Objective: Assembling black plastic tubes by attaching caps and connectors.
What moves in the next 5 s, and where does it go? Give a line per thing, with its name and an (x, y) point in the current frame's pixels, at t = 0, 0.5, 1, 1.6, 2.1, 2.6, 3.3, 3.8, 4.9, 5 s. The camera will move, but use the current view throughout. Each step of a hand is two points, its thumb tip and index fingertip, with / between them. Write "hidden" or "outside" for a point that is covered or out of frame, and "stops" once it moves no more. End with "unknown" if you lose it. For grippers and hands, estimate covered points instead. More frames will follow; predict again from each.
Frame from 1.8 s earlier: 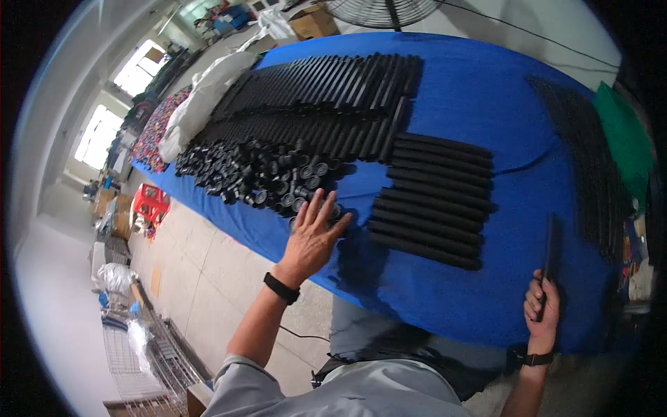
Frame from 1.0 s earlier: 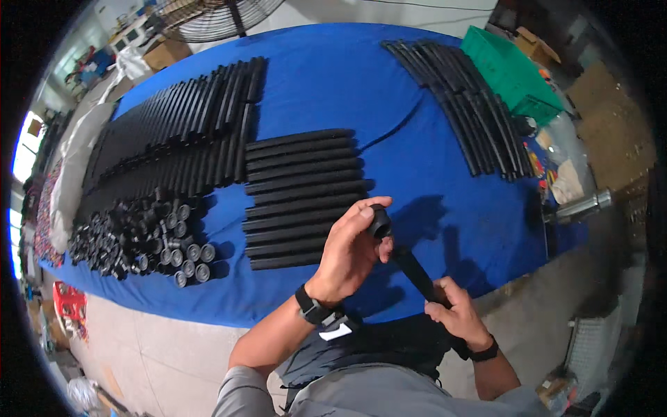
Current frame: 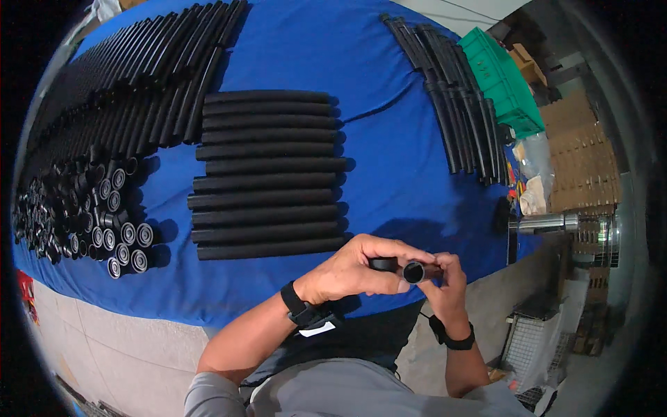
black plastic tube: (425, 273) (424, 264) (427, 262) (481, 241) (421, 258) (420, 257) (433, 264) (436, 288) (375, 299) (375, 299)
black round end cap: (382, 264) (382, 259) (382, 257) (383, 287) (386, 263) (387, 262) (363, 243) (393, 266) (356, 251) (354, 250)
left hand: (399, 292)/(424, 261) (405, 285)/(426, 254) (408, 281)/(427, 251) (410, 277)/(411, 283) (414, 278)/(429, 242) (412, 282)/(430, 248) (348, 215)/(366, 208) (373, 229)/(406, 258) (330, 219)/(362, 247) (329, 219)/(361, 247)
right hand: (414, 277)/(431, 262) (423, 280)/(431, 256) (420, 277)/(426, 255) (492, 245)/(488, 232) (450, 246)/(427, 239) (450, 248)/(422, 238) (437, 288)/(422, 268) (445, 317)/(428, 298) (385, 337)/(376, 314) (386, 336)/(378, 312)

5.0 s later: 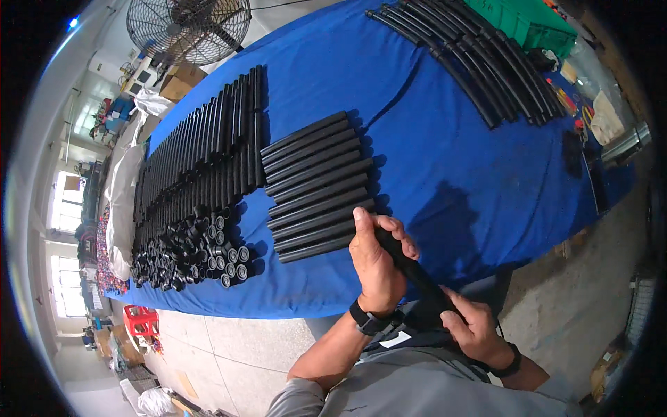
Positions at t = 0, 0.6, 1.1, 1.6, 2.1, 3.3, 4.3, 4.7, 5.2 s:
black plastic tube: (419, 277) (413, 272) (406, 269) (409, 278) (414, 272) (400, 306) (393, 302) (380, 301) (385, 292)
black round end cap: (379, 234) (377, 233) (358, 222) (356, 238) (356, 234) (367, 280) (341, 280) (321, 280) (331, 276)
left hand: (350, 213)/(389, 230) (329, 202)/(378, 199) (321, 205)/(367, 205) (378, 229)/(378, 229) (376, 224)/(374, 226) (384, 274)/(379, 278) (364, 274)/(358, 279) (341, 273)/(336, 278) (349, 270)/(342, 274)
right hand: (445, 316)/(440, 292) (447, 310)/(440, 291) (437, 312)/(444, 279) (440, 312)/(437, 296) (437, 306)/(444, 285) (445, 330)/(444, 328) (429, 331)/(427, 334) (412, 331)/(417, 323) (421, 318)/(427, 302)

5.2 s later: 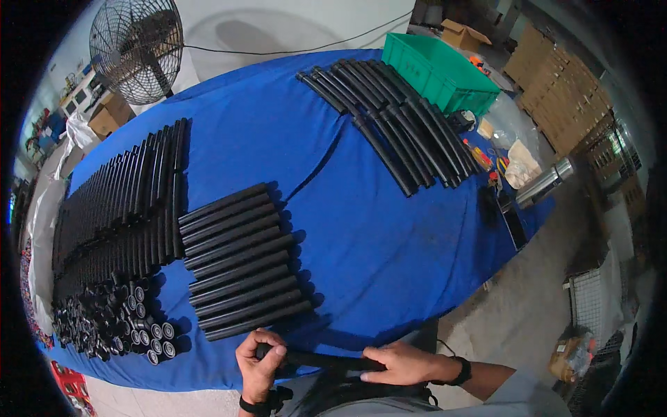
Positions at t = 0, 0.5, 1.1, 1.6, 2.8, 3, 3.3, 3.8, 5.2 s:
black plastic tube: (322, 362) (321, 365) (321, 355) (363, 86) (387, 78) (367, 79) hidden hidden hidden
black round end cap: (264, 351) (258, 352) (265, 348) (325, 60) (366, 61) hidden hidden hidden hidden
black plastic tube: (260, 322) (260, 322) (260, 322) (260, 322) (260, 322) (260, 322) (260, 322) (260, 322) (370, 312)
black round end cap: (168, 330) (168, 330) (168, 330) (168, 330) (168, 330) (168, 330) (168, 330) hidden (317, 321)
left hand: (280, 345)/(274, 348) (276, 345)/(271, 347) (280, 338)/(277, 344) (263, 353)/(273, 331) (302, 347)/(299, 340) (300, 340)/(298, 336) (279, 348)/(275, 345) (181, 331)/(175, 315) (338, 339)/(353, 300)
right hand: (361, 378)/(363, 362) (359, 386)/(361, 374) (366, 364)/(361, 344) (398, 120)/(406, 110) (405, 79)/(409, 73) (383, 121)/(380, 115) (363, 284)/(356, 276) (321, 346)/(303, 306) (378, 322)/(388, 298)

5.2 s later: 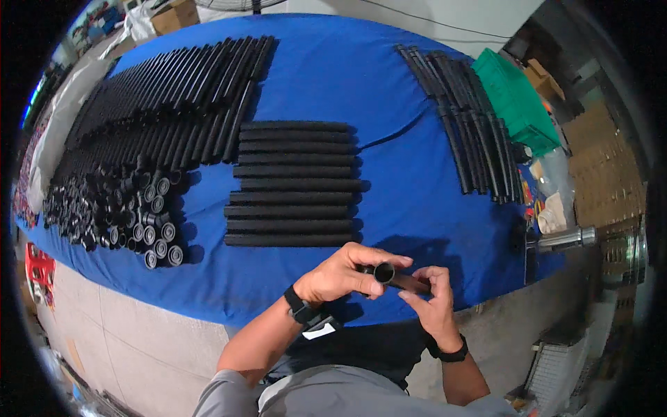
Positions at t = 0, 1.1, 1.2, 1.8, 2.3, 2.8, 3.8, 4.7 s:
black plastic tube: (404, 281) (460, 279) (442, 282) (417, 278) (412, 275) (409, 274) (418, 312) (403, 322)
black round end cap: (365, 271) (363, 281) (370, 282) (370, 277) (369, 275) (367, 274) (383, 314) (345, 289)
left hand: (382, 294)/(404, 263) (394, 271)/(413, 249) (396, 286)/(418, 258) (397, 296)/(418, 263) (397, 296)/(415, 266) (395, 293)/(411, 261) (397, 297)/(412, 285) (320, 254)/(351, 278)
right hand: (401, 295)/(419, 276) (451, 284)/(450, 275) (459, 271)/(448, 268) (441, 267)/(421, 265) (435, 258)/(416, 254) (435, 265)/(418, 257) (411, 335)/(417, 314) (413, 345)/(403, 333)

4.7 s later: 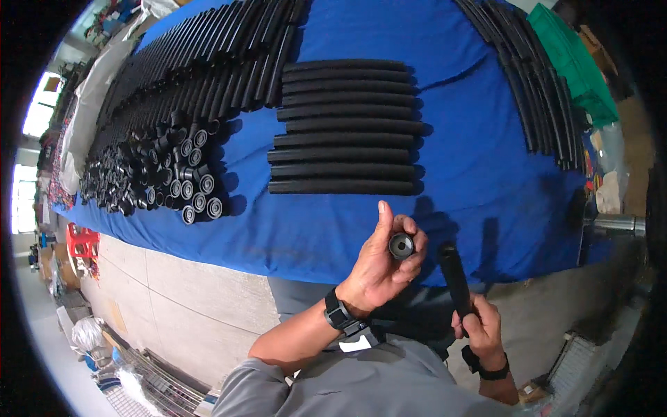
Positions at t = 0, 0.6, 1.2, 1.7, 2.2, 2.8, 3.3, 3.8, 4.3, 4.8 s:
black plastic tube: (457, 287) (405, 288) (403, 291) (387, 289) (373, 279) (374, 281) (372, 288) (379, 269) stops
black round end cap: (401, 245) (381, 243) (372, 253) (343, 250) (329, 233) (318, 238) (320, 241) (329, 233) (330, 227) (325, 228)
left hand: (375, 203)/(409, 232) (357, 222)/(391, 231) (366, 222)/(374, 242) (290, 205)/(353, 209) (295, 200)/(339, 224) (273, 195)/(318, 216) (288, 197)/(316, 219) (303, 192)/(335, 206) (307, 189)/(333, 206) (295, 191)/(329, 201)
right hand: (465, 314)/(456, 299) (424, 326)/(412, 300) (419, 322)/(418, 287) (408, 318)/(402, 289) (402, 319)/(404, 283) (391, 324)/(394, 286) (389, 325)/(395, 303) (410, 305)/(412, 285) stops

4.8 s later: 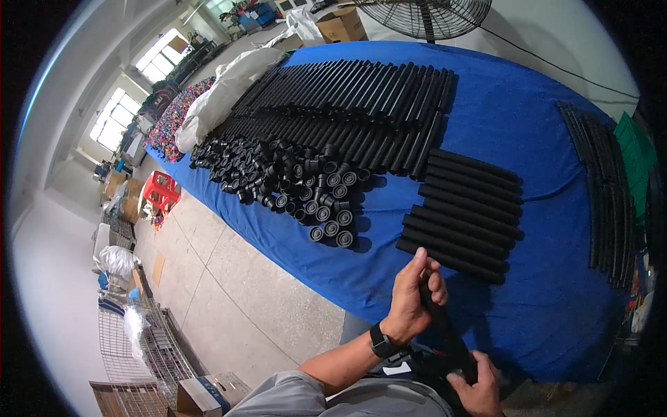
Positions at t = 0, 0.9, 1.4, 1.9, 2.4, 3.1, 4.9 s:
black plastic tube: (449, 333) (462, 335) (443, 335) (447, 334) (440, 335) (440, 334) (624, 226)
black round end cap: (427, 287) (441, 285) (417, 288) (419, 290) (407, 290) (409, 287) (622, 186)
left hand: (416, 252)/(437, 268) (435, 267)/(444, 275) (433, 281)/(431, 292) (431, 282)/(429, 295) (417, 282)/(413, 293) (421, 283)/(416, 291) (424, 293)/(428, 282)
right hand: (455, 373)/(467, 355) (469, 367)/(471, 352) (462, 369)/(458, 355) (452, 369)/(462, 349) (452, 369)/(460, 349) (447, 375)/(452, 364) (621, 247)/(628, 246)

